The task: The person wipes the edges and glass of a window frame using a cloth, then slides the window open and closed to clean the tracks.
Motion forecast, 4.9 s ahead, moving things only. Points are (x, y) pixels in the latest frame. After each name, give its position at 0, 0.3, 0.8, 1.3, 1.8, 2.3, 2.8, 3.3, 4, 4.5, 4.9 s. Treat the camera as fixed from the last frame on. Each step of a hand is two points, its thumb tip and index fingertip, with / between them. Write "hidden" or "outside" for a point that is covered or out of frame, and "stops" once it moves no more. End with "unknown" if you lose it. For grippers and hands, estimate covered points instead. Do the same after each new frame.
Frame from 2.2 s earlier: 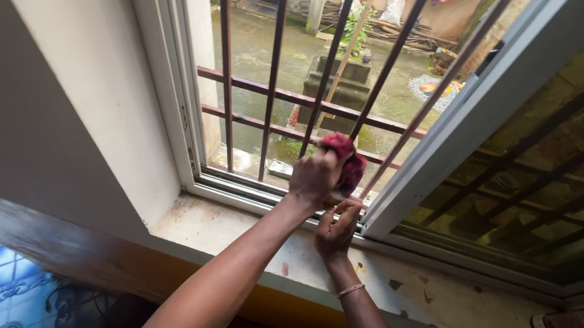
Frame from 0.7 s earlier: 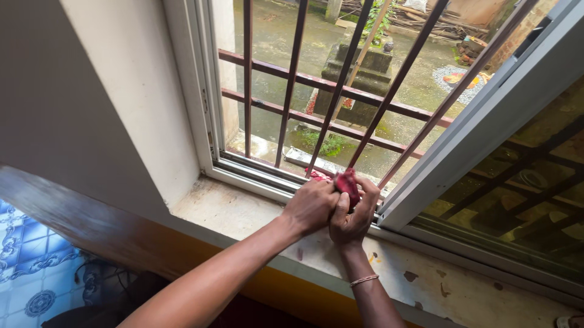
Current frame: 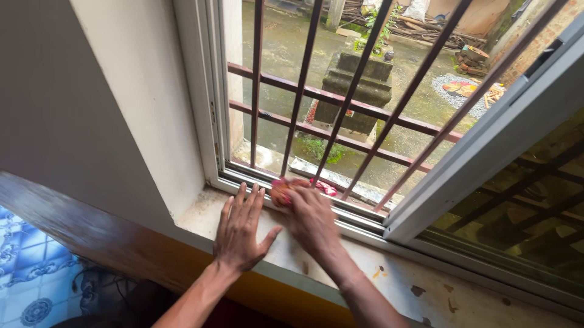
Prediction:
red patterned cloth: (287, 190) (333, 207) (347, 202) (380, 176) (378, 183) (368, 189) (308, 187) (277, 190) (375, 6) outside (359, 36)
left hand: (281, 228)/(261, 190) (284, 230)/(257, 186) (273, 225)/(257, 189) (271, 223)/(256, 189) (269, 225)/(256, 191) (270, 224)/(255, 190) (269, 226)/(251, 190) (268, 226)/(252, 189) (270, 229)/(253, 190) (271, 226)/(254, 191) (257, 207)/(256, 189)
right hand: (291, 208)/(293, 189) (331, 219)/(335, 202) (347, 219)/(350, 205) (365, 201)/(374, 183) (371, 196)/(387, 182) (362, 208)/(370, 200) (308, 210)/(304, 199) (301, 207)/(295, 193) (364, 30)/outside outside (353, 49)/(359, 25)

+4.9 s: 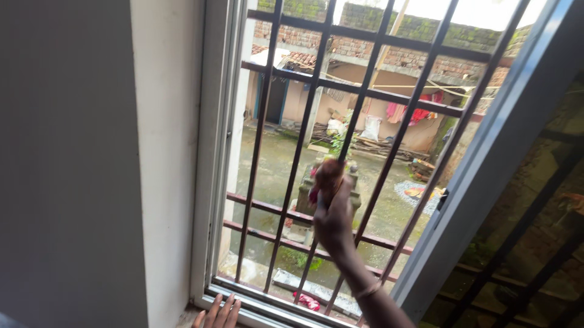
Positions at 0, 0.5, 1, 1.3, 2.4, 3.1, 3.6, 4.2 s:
red patterned cloth: (327, 179) (332, 167) (336, 157) (345, 134) (360, 57) outside outside outside
left hand: (237, 318)/(237, 298) (267, 271)/(245, 226) (300, 125)/(276, 76) (281, 124)/(273, 95) (266, 107)/(266, 122) (265, 112)/(265, 127) stops
right hand: (323, 187)/(326, 172) (328, 172)/(332, 166) (329, 167)/(337, 159) (337, 149)/(356, 128) (364, 61)/(371, 53) outside (377, 0)/outside outside

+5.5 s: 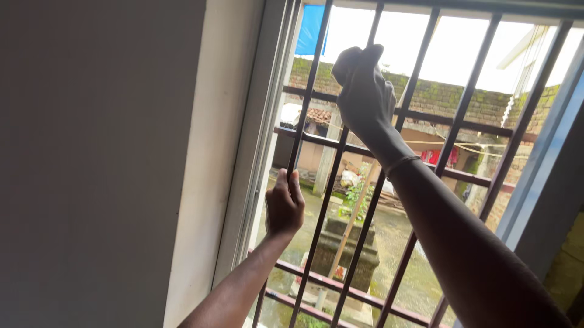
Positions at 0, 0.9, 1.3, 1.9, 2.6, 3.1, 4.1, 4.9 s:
red patterned cloth: (350, 66) (299, 47) (298, 48) (301, 82) (302, 114) (361, 145) (356, 149) (426, 147)
right hand: (357, 57)/(358, 53) (313, 29)/(295, 45) (303, 58)/(324, 27) (296, 106)/(291, 91) (277, 147)/(285, 146) (340, 157)/(345, 146) (356, 148)/(358, 151) (413, 158)/(417, 154)

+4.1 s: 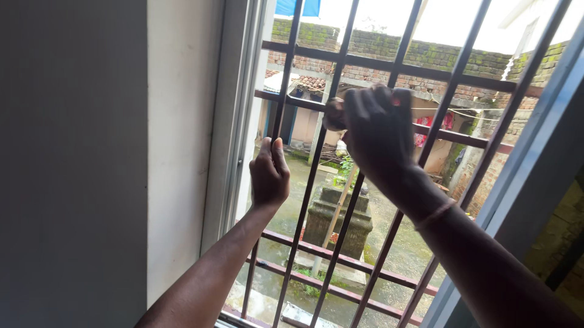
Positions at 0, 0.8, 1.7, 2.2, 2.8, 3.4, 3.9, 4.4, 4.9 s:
red patterned cloth: (345, 111) (419, 105) (409, 135) (442, 145) (481, 155) (447, 202) (455, 208) (435, 255) (417, 267)
right hand: (344, 110)/(347, 113) (404, 118)/(410, 113) (407, 123)/(417, 135) (445, 148)/(451, 145) (478, 143)/(491, 127) (453, 209)/(446, 195) (463, 205)/(459, 197) (428, 267)/(432, 263) (424, 272)/(426, 263)

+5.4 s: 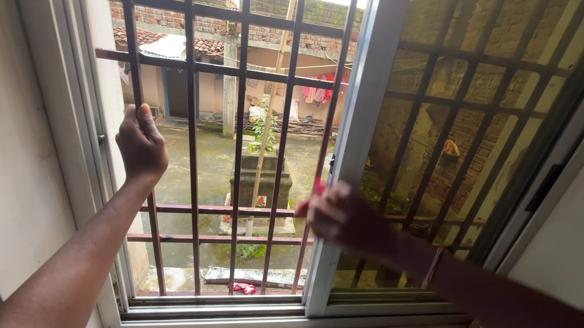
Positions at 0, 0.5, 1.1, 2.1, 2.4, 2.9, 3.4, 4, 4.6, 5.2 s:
red patterned cloth: (312, 200) (310, 244) (304, 256) (348, 306) (349, 316) (345, 318) (361, 247) (340, 217) (330, 222) (292, 232)
sliding tinted window panel with black latch: (447, 150) (447, 150) (447, 150) (447, 150) (447, 150) (447, 150) (439, 172) (408, 181) (290, 174) (261, 165)
left hand: (142, 103)/(150, 121) (145, 108)/(151, 124) (234, 165)/(181, 136) (339, 208)/(360, 176) (343, 208)/(369, 181) (359, 214)/(318, 169) (325, 196)/(333, 205) (324, 213)/(320, 214) (235, 225)/(211, 197) (176, 239)/(185, 224)
right hand: (310, 209)/(312, 206) (305, 248)/(311, 245) (307, 265)/(310, 268) (365, 305)/(360, 296) (366, 315)/(360, 306) (367, 318)/(359, 307) (385, 245)/(382, 228) (362, 215)/(359, 193) (352, 217)/(346, 199) (313, 222)/(305, 206)

